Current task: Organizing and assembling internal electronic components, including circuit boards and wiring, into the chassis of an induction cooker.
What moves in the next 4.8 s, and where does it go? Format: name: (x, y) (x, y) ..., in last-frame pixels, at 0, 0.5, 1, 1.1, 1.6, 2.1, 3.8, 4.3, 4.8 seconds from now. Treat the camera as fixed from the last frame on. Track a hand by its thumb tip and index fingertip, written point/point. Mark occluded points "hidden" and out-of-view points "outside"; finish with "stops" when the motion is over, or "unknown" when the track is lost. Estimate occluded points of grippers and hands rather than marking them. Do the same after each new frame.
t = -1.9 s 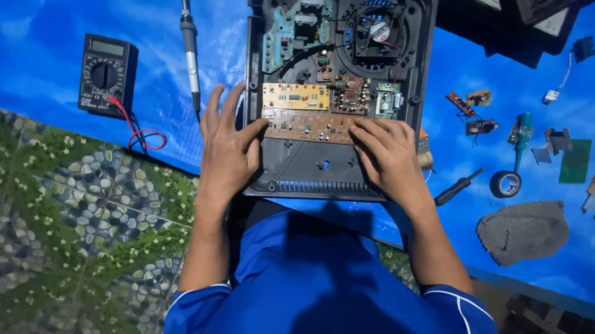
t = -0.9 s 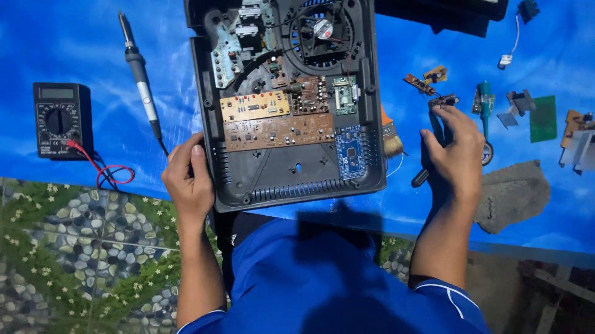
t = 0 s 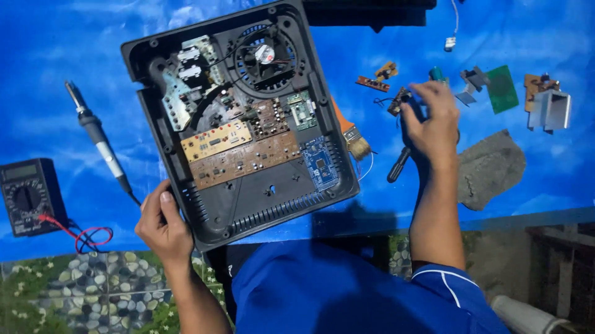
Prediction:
small dark brown circuit board: (400, 100) (402, 113) (389, 141) stops
grey cloth: (489, 169) (489, 169) (489, 169) (489, 169) (489, 169) (510, 184) hidden (485, 186) (485, 186)
tan circuit board with metal heatsink: (547, 102) (547, 102) (547, 102) (547, 102) (547, 102) (547, 102) (459, 98) (264, 196) (261, 197)
thin black wire: hidden (384, 104) (387, 121) stops
right hand: (402, 105)/(409, 87) (411, 114)/(419, 101) (420, 141)/(433, 124) (417, 145)/(424, 131) (438, 156)/(453, 134) (542, 186)/(553, 170) (401, 149)/(440, 97) (274, 215)/(258, 176) (269, 223)/(253, 182)

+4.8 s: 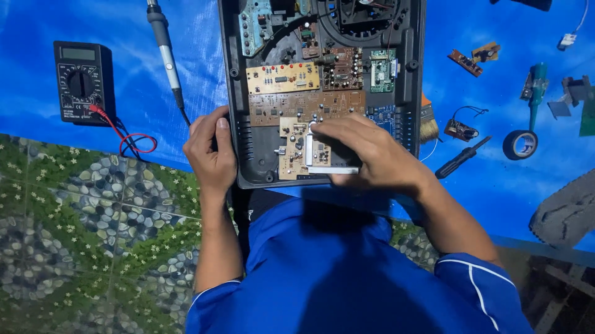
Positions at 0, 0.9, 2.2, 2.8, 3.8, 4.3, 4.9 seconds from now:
tan circuit board with metal heatsink: (310, 148) (321, 154) (338, 156) (332, 150) (332, 149) (335, 148) (339, 147)
right hand: (323, 176)/(317, 129) (300, 199)/(330, 141) (320, 179)/(340, 153) (331, 159)/(342, 164) (346, 190)/(355, 123) (361, 186)/(364, 123) (366, 182)/(365, 151)

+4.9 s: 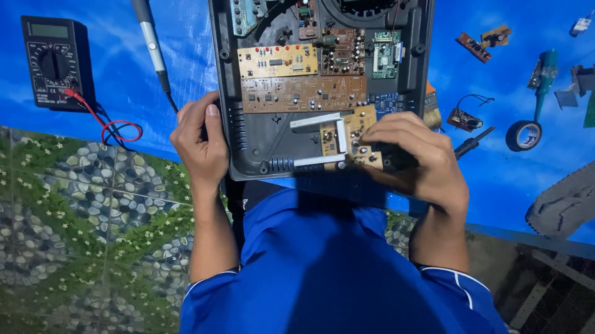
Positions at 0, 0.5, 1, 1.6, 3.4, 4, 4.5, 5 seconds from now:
tan circuit board with metal heatsink: (340, 139) (351, 145) (354, 148) outside hidden hidden outside outside
left hand: (213, 107)/(218, 94) (212, 106)/(216, 93) (210, 98)/(220, 86) (212, 89)/(215, 72) unknown
right hand: (365, 172)/(366, 139) (366, 177)/(370, 115) (361, 174)/(379, 109) outside outside outside outside outside

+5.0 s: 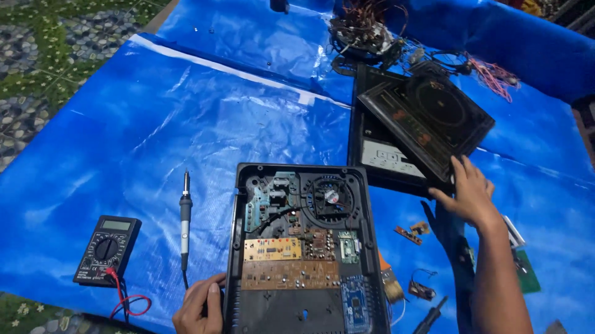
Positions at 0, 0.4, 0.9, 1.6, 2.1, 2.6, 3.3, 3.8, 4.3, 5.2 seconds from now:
small dark brown circuit board: (421, 290) (421, 290) (421, 290) (421, 290) (421, 290) (421, 290) (388, 292) (327, 313) (316, 313) (318, 312)
thin black wire: (420, 271) (420, 271) (420, 271) (423, 285) (454, 274) (442, 278) (433, 276) stops
left hand: (215, 289)/(222, 279) (215, 288)/(220, 279) (215, 294)/(218, 283) (223, 297)/(227, 285) (222, 300)/(226, 287) (224, 298)/(228, 286) (228, 297)/(240, 289) (228, 300)/(240, 292) stops
right hand: (433, 194)/(455, 159) (428, 254)/(436, 232) (468, 274)/(463, 259) (435, 294)/(436, 288) (466, 279)/(468, 275) (464, 288)/(462, 277) (400, 294)/(400, 289) (336, 312)/(332, 303) (325, 315)/(323, 308) (329, 317)/(327, 308)

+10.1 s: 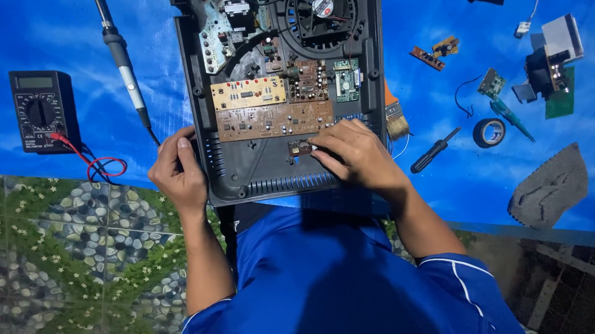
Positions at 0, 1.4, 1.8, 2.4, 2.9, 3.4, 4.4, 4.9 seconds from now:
small dark brown circuit board: (300, 147) (309, 145) (308, 145) (307, 146) (307, 145) (307, 144) (311, 140) (311, 140)
right hand: (314, 151)/(311, 144) (321, 148)/(319, 140) (320, 145)/(319, 137) (320, 149)/(317, 141) (319, 149)/(317, 142) (320, 149)/(317, 141) (427, 84)/(436, 59) (430, 75)/(435, 62)

